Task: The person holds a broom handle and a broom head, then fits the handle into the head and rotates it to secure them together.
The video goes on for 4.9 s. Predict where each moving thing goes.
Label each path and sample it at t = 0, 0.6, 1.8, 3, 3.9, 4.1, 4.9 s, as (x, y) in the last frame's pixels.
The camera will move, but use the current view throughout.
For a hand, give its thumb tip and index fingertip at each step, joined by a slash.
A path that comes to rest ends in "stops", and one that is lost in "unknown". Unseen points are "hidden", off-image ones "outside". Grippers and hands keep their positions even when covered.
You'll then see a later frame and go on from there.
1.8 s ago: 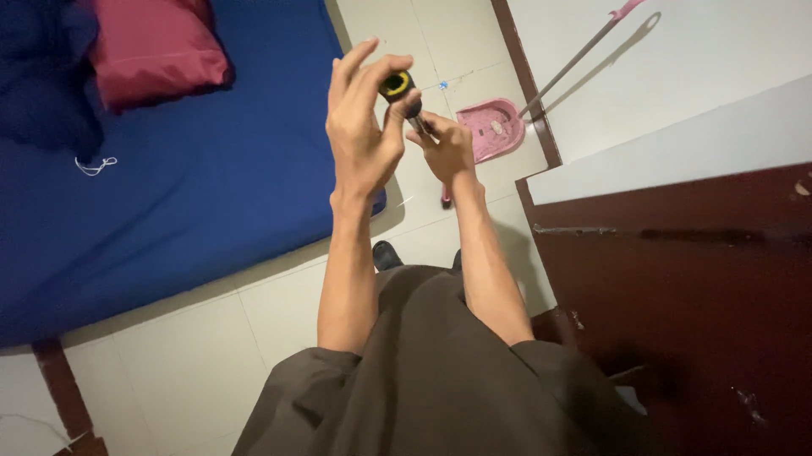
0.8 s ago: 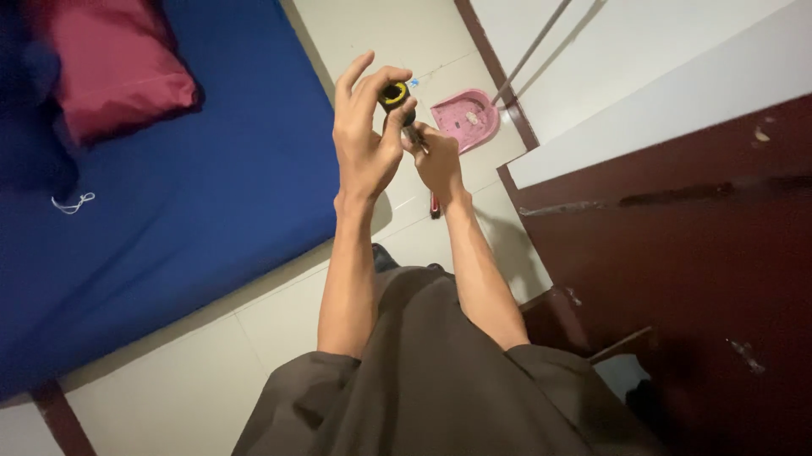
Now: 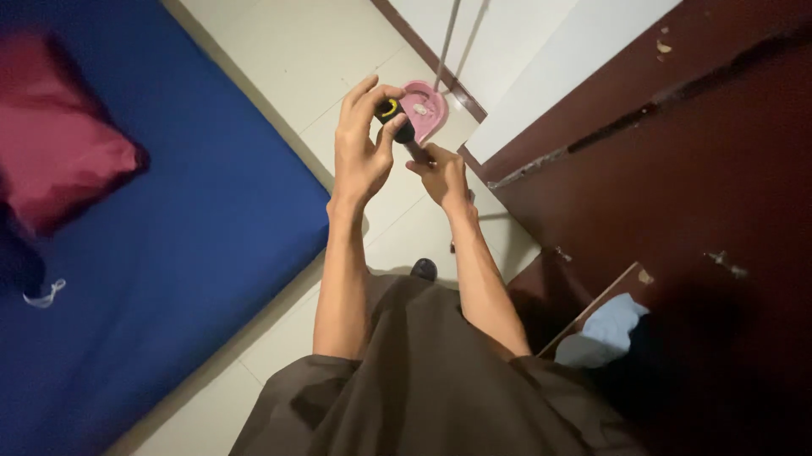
broom with blue-yellow grip and red head: (415, 149) (369, 99) (337, 71) outside (370, 2) (375, 4) outside
left hand: (397, 120)/(397, 94) (352, 49)/(350, 23) (310, 11)/outside outside outside (377, 12)/outside outside
right hand: (409, 162)/(419, 154) (369, 119)/(380, 109) (349, 93)/(354, 78) (319, 44)/(337, 34) (371, 32)/(367, 3) (387, 34)/(370, 3) outside

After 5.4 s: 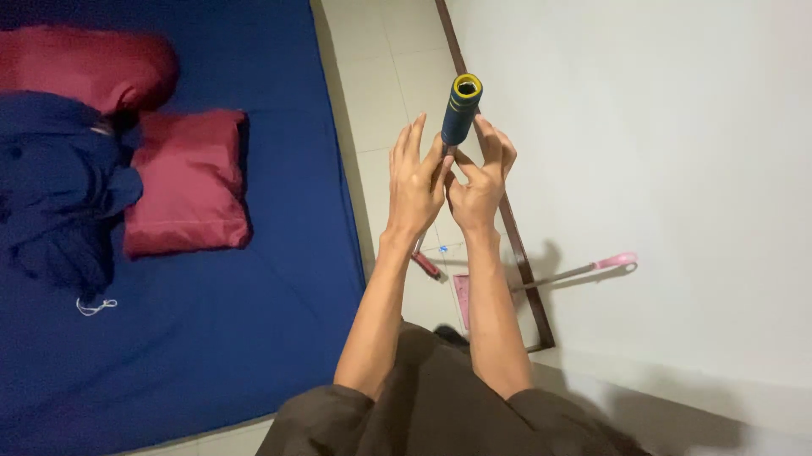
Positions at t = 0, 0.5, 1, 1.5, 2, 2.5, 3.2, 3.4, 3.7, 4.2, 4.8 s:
broom with blue-yellow grip and red head: (449, 149) (429, 53) outside outside outside outside outside outside outside outside outside
left hand: (445, 158)/(444, 130) (425, 60)/(425, 34) outside outside outside outside outside outside outside outside outside
right hand: (444, 161)/(445, 146) (428, 67)/(426, 48) outside outside outside outside outside outside outside outside outside

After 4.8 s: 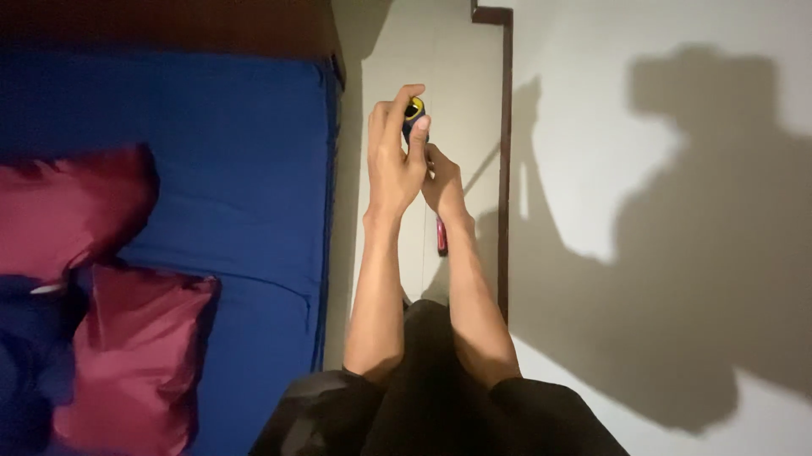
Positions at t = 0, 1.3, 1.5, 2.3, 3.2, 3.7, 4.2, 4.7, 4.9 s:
broom with blue-yellow grip and red head: (426, 149) (505, 231) (504, 223) (446, 159) (483, 202) (469, 196) (411, 166) (418, 157) (416, 163)
left hand: (425, 116)/(421, 91) (506, 203)/(499, 184) (520, 194)/(505, 176) (460, 143)/(464, 120) (475, 169)/(479, 143) (465, 169)/(470, 135) (415, 154)/(421, 121) (421, 156)/(428, 111) (424, 162)/(424, 120)
right hand: (417, 160)/(418, 153) (487, 224)/(487, 214) (483, 217)/(485, 212) (432, 186)/(431, 183) (474, 208)/(478, 189) (464, 201)/(461, 179) (413, 191)/(413, 167) (405, 187)/(405, 178) (409, 193)/(411, 183)

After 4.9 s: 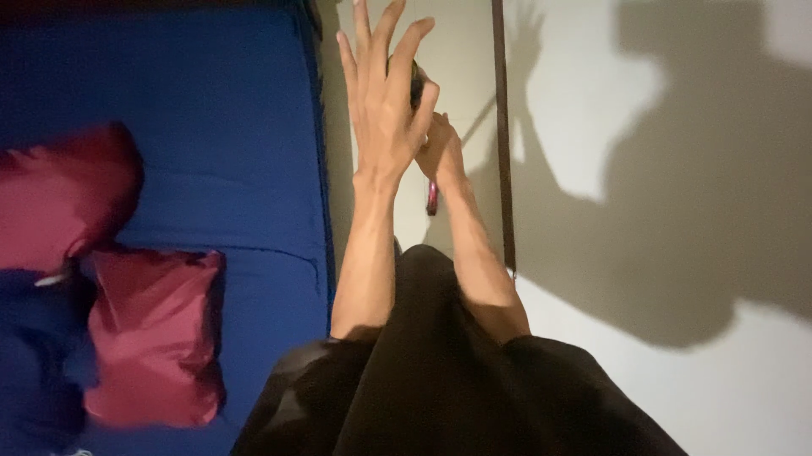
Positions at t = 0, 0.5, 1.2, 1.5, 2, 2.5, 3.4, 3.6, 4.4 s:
broom with blue-yellow grip and red head: (417, 91) (464, 135) (496, 161) (481, 152) (448, 93) (444, 98) (375, 169) (322, 157) (357, 160)
left hand: (429, 80)/(425, 24) (447, 100)/(448, 57) (490, 136)/(491, 96) (471, 122)/(473, 76) (456, 92)/(464, 35) (458, 98)/(452, 43) (348, 143)/(309, 106) (311, 154)/(269, 117) (313, 152)/(268, 137)
right hand: (412, 131)/(413, 120) (456, 140)/(457, 129) (481, 156)/(476, 149) (459, 153)/(458, 138) (420, 140)/(426, 112) (428, 140)/(431, 115) (359, 167)/(353, 145) (331, 180)/(325, 143) (357, 159)/(332, 136)

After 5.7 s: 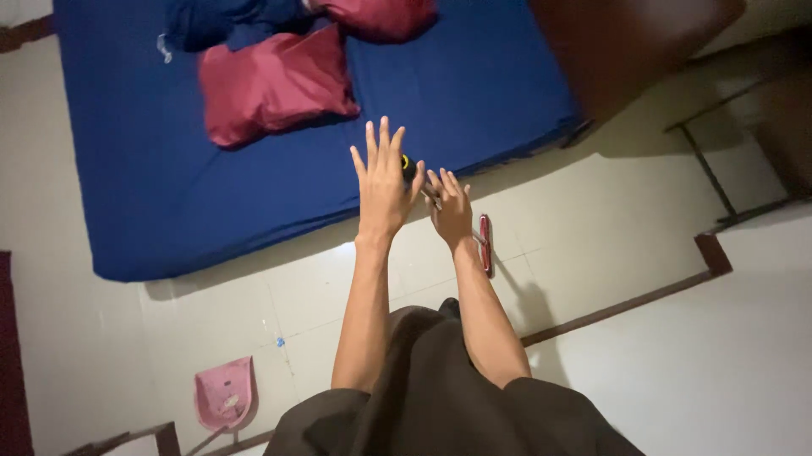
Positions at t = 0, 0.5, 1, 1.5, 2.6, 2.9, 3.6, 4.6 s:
broom with blue-yellow grip and red head: (430, 193) (354, 207) (311, 214) (303, 212) (325, 219) (368, 217) (446, 195) (334, 205)
left hand: (420, 165)/(399, 128) (332, 181)/(300, 149) (281, 190)/(244, 160) (273, 189)/(238, 159) (291, 196)/(273, 178) (338, 193)/(324, 181) (428, 171)/(416, 153) (304, 182)/(286, 159)
right hand: (427, 192)/(429, 166) (357, 208)/(353, 178) (318, 215)/(311, 184) (313, 213)/(305, 183) (332, 220)/(327, 199) (377, 219)/(364, 196) (445, 200)/(434, 178) (339, 206)/(333, 179)

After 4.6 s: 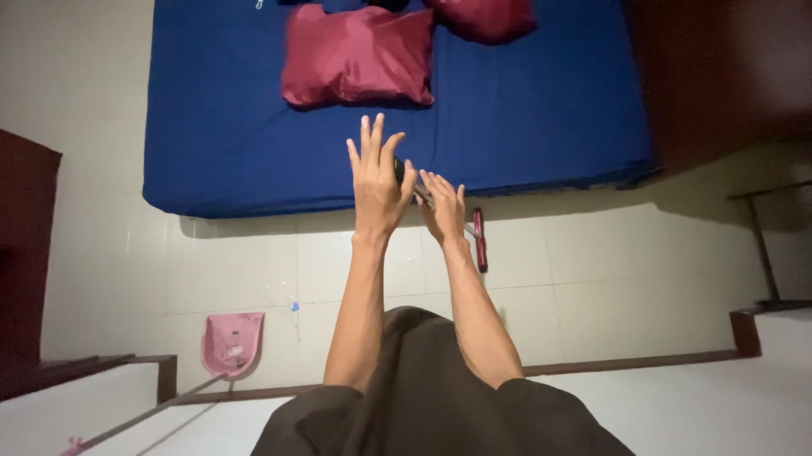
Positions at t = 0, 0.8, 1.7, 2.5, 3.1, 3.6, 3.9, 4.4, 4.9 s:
broom with blue-yellow grip and red head: (421, 193) (356, 192) (457, 207) (542, 204) (542, 195) (484, 196) (442, 193) (396, 186) (358, 189)
left hand: (407, 163)/(399, 137) (333, 162)/(320, 132) (442, 176)/(433, 155) (543, 176)/(535, 155) (540, 164)/(536, 143) (472, 171)/(464, 152) (426, 164)/(419, 145) (372, 160)/(364, 139) (328, 154)/(320, 131)
right hand: (417, 194)/(420, 166) (357, 192)/(364, 165) (458, 211)/(451, 187) (534, 209)/(529, 184) (527, 200)/(526, 178) (488, 199)/(473, 182) (453, 196)/(437, 176) (399, 191)/(396, 176) (359, 191)/(362, 176)

